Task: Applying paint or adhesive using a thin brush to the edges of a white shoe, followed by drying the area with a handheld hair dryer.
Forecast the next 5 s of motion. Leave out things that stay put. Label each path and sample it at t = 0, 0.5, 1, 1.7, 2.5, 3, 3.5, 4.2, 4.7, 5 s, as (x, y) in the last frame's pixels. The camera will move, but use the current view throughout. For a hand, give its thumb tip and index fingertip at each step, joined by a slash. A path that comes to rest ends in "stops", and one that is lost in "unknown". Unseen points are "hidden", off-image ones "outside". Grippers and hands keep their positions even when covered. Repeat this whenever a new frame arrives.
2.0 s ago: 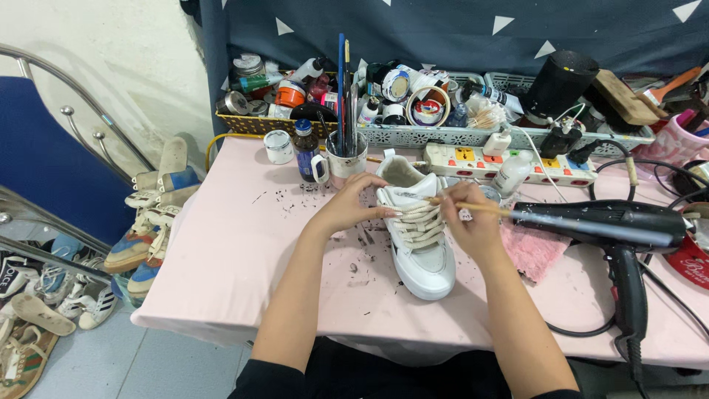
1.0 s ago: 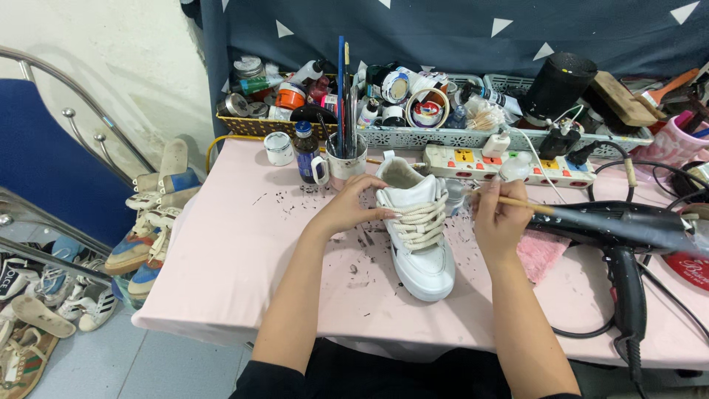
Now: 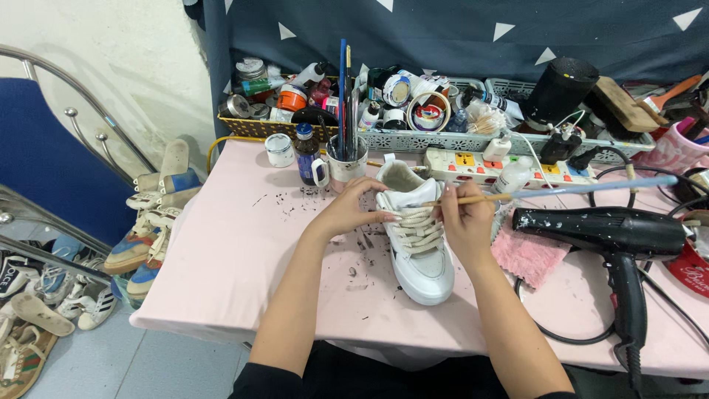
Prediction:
long blue and wooden paintbrush: (534, 193) (561, 222) (551, 218) (566, 207) (574, 213) (575, 200) (588, 222) (498, 244) (486, 200) (531, 209)
right hand: (449, 187)/(453, 207) (479, 180)/(478, 193) (456, 197)/(462, 205) (463, 197)/(470, 201) (485, 184)/(485, 201) (491, 182)/(489, 200) (505, 187)/(503, 200) (417, 205)/(430, 211) (413, 191)/(428, 196) (438, 195)/(451, 201)

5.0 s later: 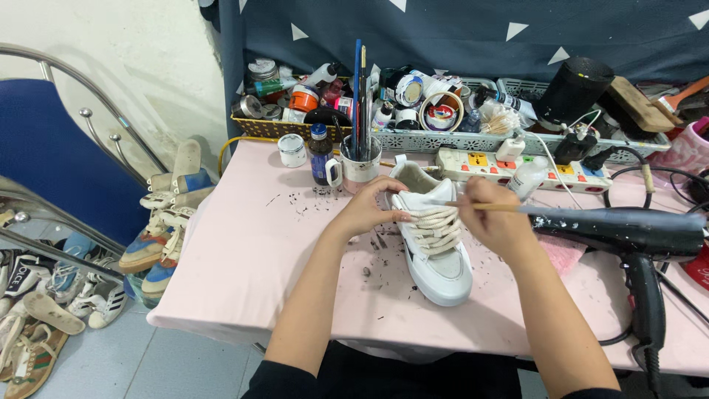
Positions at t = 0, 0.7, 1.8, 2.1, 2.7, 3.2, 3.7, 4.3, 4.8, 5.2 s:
white sneaker: (430, 235) (434, 234) (433, 232) (434, 232) (439, 235) (445, 234) (443, 240) (441, 240) stops
long blue and wooden paintbrush: (554, 212) (598, 214) (615, 206) (616, 206) (638, 209) (633, 208) (631, 223) (645, 256) (532, 295) (515, 284)
left hand: (406, 220)/(405, 192) (407, 221)/(405, 193) (408, 221)/(405, 193) (409, 221)/(404, 190) (417, 228)/(401, 197) (423, 233)/(411, 198) (409, 247)/(407, 213) (408, 246)/(406, 212) (392, 194)/(390, 189) (394, 199)/(396, 187)
right hand: (457, 196)/(471, 202) (487, 196)/(496, 204) (510, 184)/(509, 203) (506, 185)/(505, 203) (528, 184)/(523, 202) (549, 179)/(543, 195) (536, 194)/(533, 202) (554, 199)/(556, 201) (507, 250)/(498, 232) (616, 277)/(660, 270)

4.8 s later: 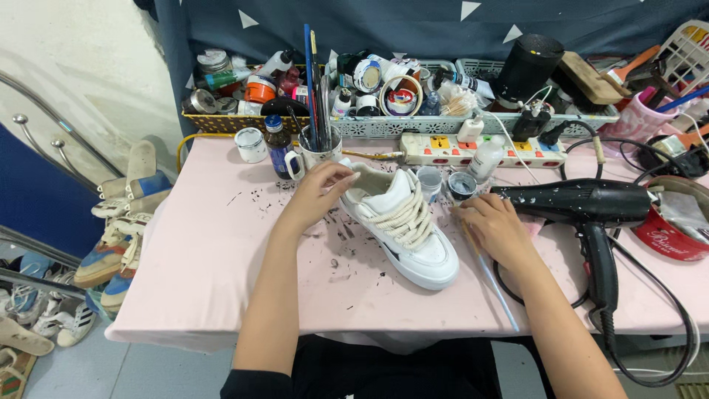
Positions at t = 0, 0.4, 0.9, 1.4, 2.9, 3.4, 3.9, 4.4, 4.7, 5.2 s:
long blue and wooden paintbrush: (486, 269) (470, 260) stops
black hair dryer: (583, 202) (580, 200) (600, 157) (435, 158) (480, 141) (515, 130) (473, 138) (502, 113) (505, 129) (500, 120)
left hand: (352, 182)/(350, 178) (354, 187)/(356, 175) (346, 194)/(356, 193) (347, 189)/(356, 185) (346, 184)/(354, 186) (345, 185)/(354, 186) (332, 181)/(345, 182) stops
right hand: (469, 228)/(459, 212) (571, 244)/(609, 234) (577, 225)/(599, 211) (495, 208)/(499, 175) (515, 198)/(521, 166) (542, 186)/(549, 155) (508, 190)/(514, 158) (528, 169)/(540, 130) (530, 183)/(535, 148) (529, 173)/(542, 139)

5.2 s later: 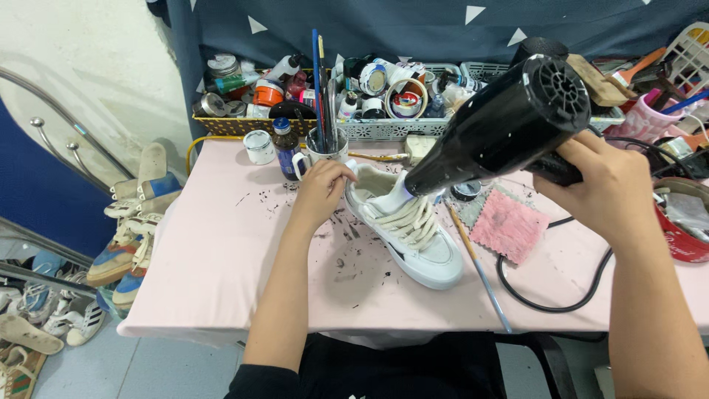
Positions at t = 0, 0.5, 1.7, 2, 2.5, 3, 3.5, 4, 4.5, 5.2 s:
white sneaker: (407, 226) (402, 224) (408, 217) (407, 220) (404, 225) (380, 223) (383, 204) (379, 212) (385, 226) (385, 226)
black hair dryer: (506, 123) (590, 160) (567, 198) stops
left hand: (342, 179)/(350, 181) (352, 190)/(360, 188) (356, 195)/(360, 198) (356, 187)/(364, 191) (361, 217)/(365, 211) (354, 230)/(353, 221) (384, 243)/(369, 225) (413, 253)/(396, 229) (229, 307)/(229, 289) (366, 232)/(366, 224)
right hand: (535, 176)/(548, 142) (586, 217)/(606, 200) (437, 261)/(452, 211) (459, 237)/(456, 208) (469, 217)/(460, 203) (442, 241)/(445, 213) (418, 255)/(418, 224) (412, 266)/(404, 250) (606, 291)/(593, 266) (458, 250)/(467, 225)

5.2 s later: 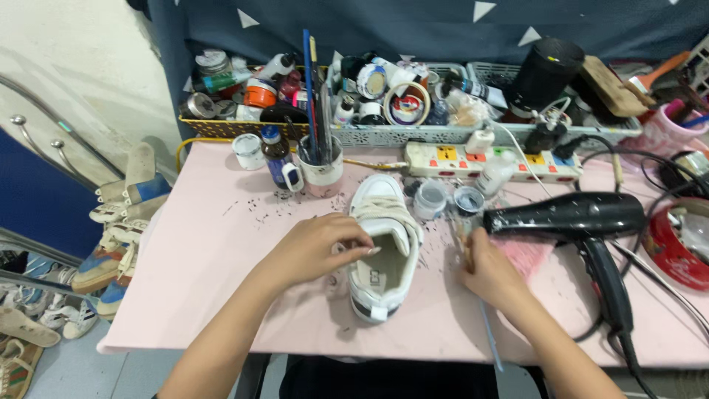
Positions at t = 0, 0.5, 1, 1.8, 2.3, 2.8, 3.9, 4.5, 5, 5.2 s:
long blue and wooden paintbrush: (480, 297) (411, 150) (341, 88) (333, 93) stops
small white paint jar: (430, 199) (430, 199) (430, 199) (430, 199) (430, 199) (428, 191) (437, 180) (437, 180) (460, 163) (475, 127)
black jar lid: (468, 201) (468, 201) (468, 201) (468, 201) (466, 195) (457, 183) (452, 189) (453, 196) (472, 187) (478, 177)
left hand: (358, 257)/(359, 246) (300, 169)/(300, 157) (299, 171)/(299, 160) (383, 186)/(383, 162) (409, 203)/(415, 166) (411, 209)/(425, 170) (398, 187)/(409, 165) (405, 188)/(414, 178) (441, 203)/(449, 179) (452, 164)/(451, 144)
right hand: (459, 268)/(469, 241) (416, 130)/(419, 99) (328, 128)/(334, 121) (458, 217)/(487, 175) (460, 213)/(485, 176) (463, 203)/(457, 155) (454, 207)/(447, 169) (456, 212)/(441, 182) (471, 197)/(479, 171) (478, 182)/(481, 162)

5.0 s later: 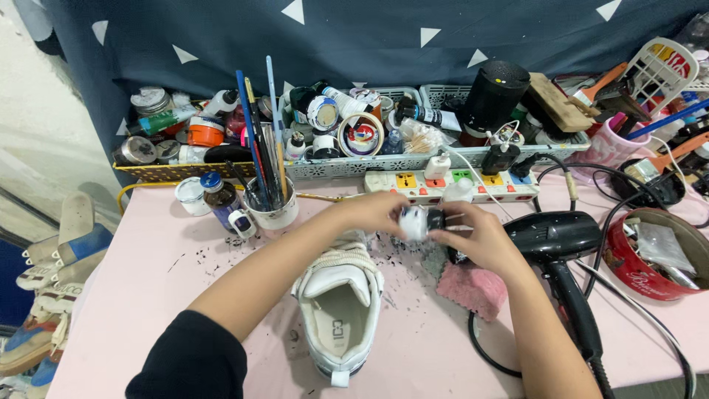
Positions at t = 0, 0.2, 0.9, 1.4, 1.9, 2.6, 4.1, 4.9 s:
small white paint jar: (413, 223) (420, 201) (254, 155) (243, 147) (306, 156) (263, 143) (233, 185) (236, 224)
black jar lid: (436, 221) (441, 211) (380, 202) (386, 194) (389, 193) (372, 196) (366, 184) (311, 198)
left hand: (405, 241)/(412, 211) (411, 206)/(410, 181) (350, 178)/(353, 178) (350, 185)/(347, 182) (355, 192)/(352, 190) (340, 179)/(343, 177) (332, 214)/(324, 170) (258, 222)/(245, 208)
right hand: (436, 235)/(441, 205) (440, 220)/(443, 196) (390, 225)/(383, 196) (383, 189)/(387, 169) (386, 196)/(388, 170) (375, 222)/(375, 167) (367, 180)/(360, 163) (311, 219)/(307, 184)

